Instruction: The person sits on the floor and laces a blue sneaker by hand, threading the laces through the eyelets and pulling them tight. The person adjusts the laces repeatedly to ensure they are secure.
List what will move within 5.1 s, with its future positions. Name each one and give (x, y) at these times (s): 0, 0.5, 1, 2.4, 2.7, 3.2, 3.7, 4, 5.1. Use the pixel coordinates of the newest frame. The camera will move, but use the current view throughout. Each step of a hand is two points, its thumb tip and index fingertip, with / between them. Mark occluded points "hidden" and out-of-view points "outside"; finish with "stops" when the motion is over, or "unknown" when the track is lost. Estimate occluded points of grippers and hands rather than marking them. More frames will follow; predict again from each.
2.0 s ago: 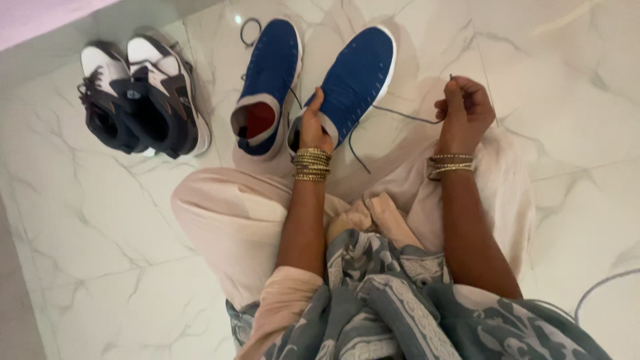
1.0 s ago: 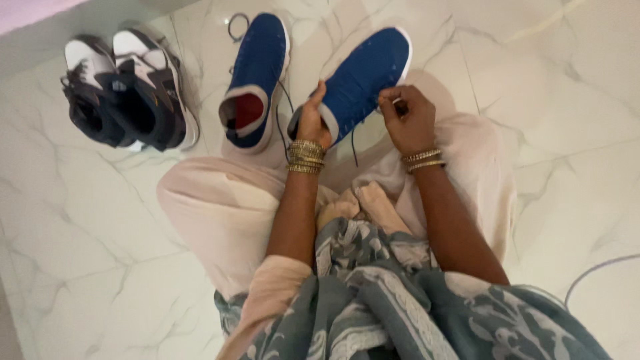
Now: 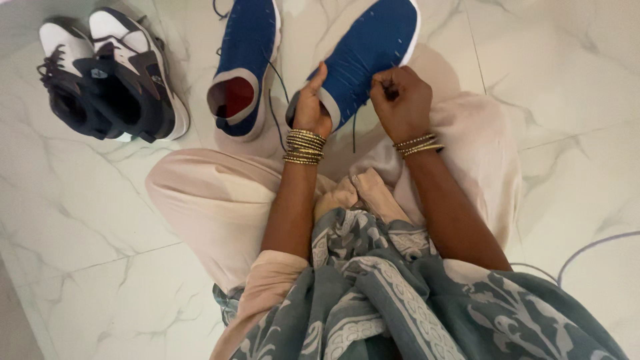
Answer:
blue sneaker: (360, 62) (360, 62) (354, 61) (364, 47) (363, 49) (362, 62) (356, 73) (353, 84) (349, 86)
dark blue shoelace: (368, 88) (368, 86) (389, 98) (365, 76) (366, 76) (367, 82) (360, 86) (358, 93) (355, 93)
left hand: (320, 63)/(336, 59) (324, 62)/(339, 58) (313, 62)/(331, 58) (316, 58)/(334, 54) (324, 58)/(342, 53) (321, 56)/(350, 58) (322, 67)/(346, 68) (325, 73)/(349, 73) (319, 74)/(338, 93)
right hand: (375, 83)/(376, 81) (376, 81)/(376, 79) (416, 63)/(417, 59) (373, 73)/(375, 70) (376, 76)/(377, 71) (373, 81)/(376, 77) (367, 82)/(368, 84) (365, 87)/(367, 89) (361, 88)/(365, 89)

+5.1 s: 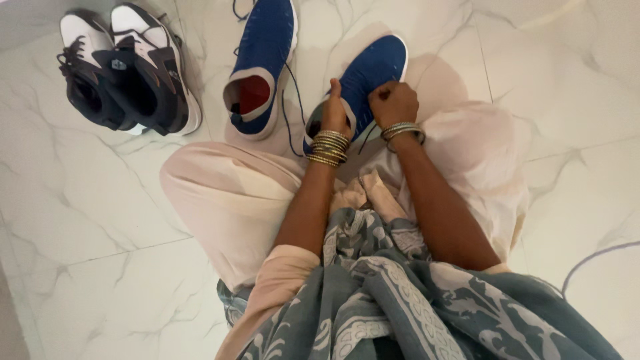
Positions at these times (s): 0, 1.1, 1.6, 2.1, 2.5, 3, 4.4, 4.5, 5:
blue sneaker: (360, 90) (363, 90) (362, 83) (359, 87) (357, 86) (356, 90) (356, 86) (355, 85) (341, 87)
dark blue shoelace: (367, 97) (370, 95) (373, 88) (372, 91) (371, 88) (368, 96) (394, 85) (391, 82) (373, 90)
left hand: (332, 77)/(349, 97) (344, 75)/(355, 79) (334, 72)/(354, 74) (321, 88)/(344, 85) (338, 111)/(338, 106) (339, 107)/(343, 104) (342, 110)/(350, 106) stops
right hand: (373, 92)/(376, 93) (372, 98)/(376, 92) (374, 97)/(377, 91) (374, 96)/(377, 90) (374, 95)/(376, 89) (373, 94)/(375, 90) (364, 114)/(367, 92) (365, 106)/(369, 90) (359, 124)/(359, 105)

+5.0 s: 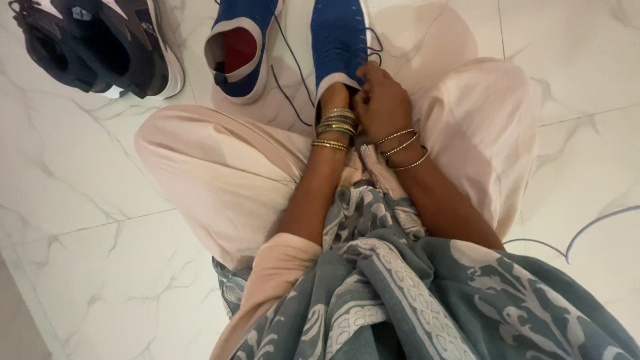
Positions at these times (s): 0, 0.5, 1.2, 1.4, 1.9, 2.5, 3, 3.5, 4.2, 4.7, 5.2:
left hand: (340, 80)/(350, 74) (336, 88)/(342, 84) (334, 88)/(339, 84) (337, 88)/(339, 92) (331, 88)/(339, 91) (328, 90)/(328, 91) (352, 98)/(344, 90) (332, 76)/(316, 50) (333, 80)/(317, 43) (340, 73)/(313, 45) (334, 88)/(315, 43)
right hand: (359, 94)/(361, 72) (364, 88)/(370, 78) (359, 90)/(364, 83) (349, 90)/(348, 80) (344, 103)/(339, 93) (338, 107)/(335, 93) (340, 97)/(342, 90) (338, 81)/(338, 78) (343, 83)/(344, 85) (343, 98)/(340, 96) (343, 96)/(346, 98)

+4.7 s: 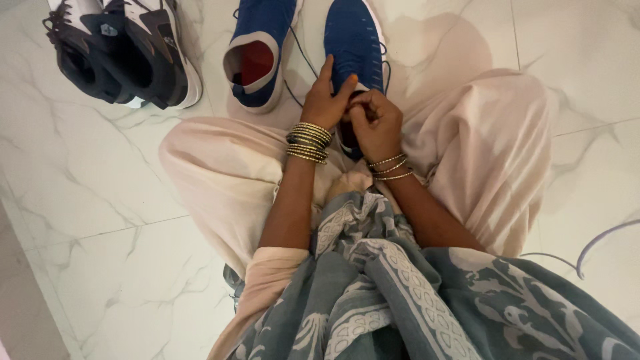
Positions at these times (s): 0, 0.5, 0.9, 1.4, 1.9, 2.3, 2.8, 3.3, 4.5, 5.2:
blue sneaker: (356, 62) (356, 65) (364, 61) (372, 44) (385, 29) (368, 30) (344, 27) (352, 17) (367, 13) outside
dark blue shoelace: (386, 64) (386, 64) (386, 64) (386, 64) (386, 64) (386, 64) (386, 64) (386, 64) (386, 64) (386, 10)
left hand: (354, 81)/(328, 55) (348, 95)/(330, 53) (372, 88)/(336, 49) (358, 100)/(343, 51) (362, 87)/(352, 60) (366, 83)/(363, 77) (379, 81)/(373, 80) (325, 3)/outside (354, 32)/outside (373, 44)/(370, 22)
right hand: (357, 105)/(354, 103) (357, 103)/(359, 105) (362, 87)/(358, 92) (362, 81)/(356, 79) (377, 69)/(381, 71) (381, 56)/(374, 55) (375, 47)/(366, 43) (368, 60)/(367, 51) (382, 60)/(377, 47) (384, 60)/(379, 48)

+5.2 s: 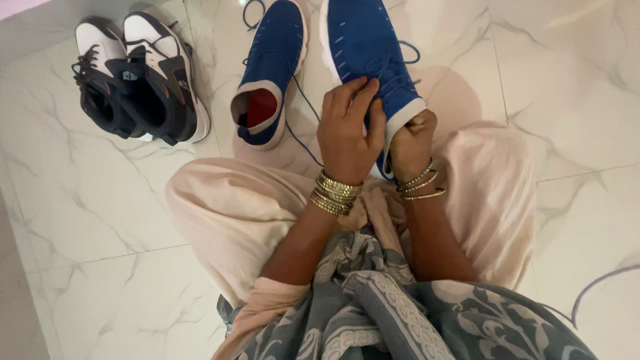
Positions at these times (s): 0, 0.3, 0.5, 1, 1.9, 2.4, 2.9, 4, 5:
blue sneaker: (375, 65) (375, 65) (361, 68) (343, 110) (343, 110) (366, 99) (378, 105) (354, 136) (354, 136)
dark blue shoelace: (388, 70) (381, 76) (357, 64) (372, 97) (394, 80) (393, 89) (413, 88) (386, 87) (367, 99)
left hand: (377, 98)/(375, 81) (372, 84)/(369, 84) (341, 69)/(343, 74) (296, 58)/(299, 59) (309, 55)/(311, 55) (363, 121)/(337, 73) (362, 116)/(354, 117) (339, 84)/(341, 90) (347, 78)/(353, 70)
right hand: (386, 109)/(382, 99) (383, 108)/(377, 99) (370, 113)/(369, 109) (398, 99)/(393, 96) (434, 63)/(428, 68) (413, 60)/(405, 57) (421, 77)/(418, 59) (406, 59)/(403, 52) (374, 109)/(367, 81)

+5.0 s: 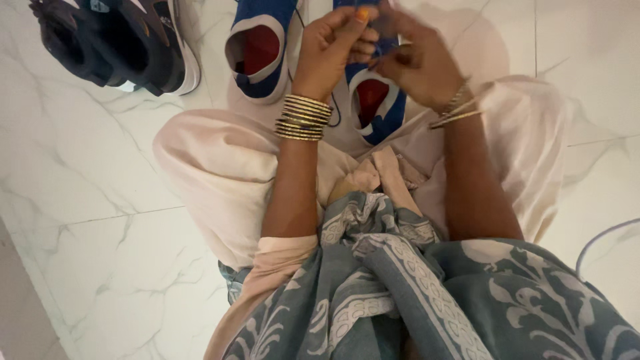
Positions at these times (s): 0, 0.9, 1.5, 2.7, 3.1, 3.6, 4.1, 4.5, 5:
blue sneaker: (376, 80) (376, 80) (338, 24) (370, 54) (369, 44) (363, 40) (366, 31) (372, 29) (371, 28)
dark blue shoelace: (378, 45) (396, 43) (428, 20) (411, 55) (424, 44) (403, 50) (426, 63) (386, 73) (381, 72)
left hand: (356, 20)/(363, 11) (251, 44)/(246, 39) (332, 75)/(315, 48) (360, 81)/(341, 72) (363, 66)/(351, 72) (365, 63)/(363, 73) (355, 58)/(354, 58) (358, 54)/(355, 62) (356, 51)/(358, 67)
right hand: (385, 57)/(379, 23) (508, 18)/(497, 20) (377, 67)/(392, 9) (432, 63)/(416, 50) (487, 61)/(483, 31) (451, 13)/outside (528, 11)/(514, 5) (395, 60)/(395, 54) (386, 63)/(386, 60)

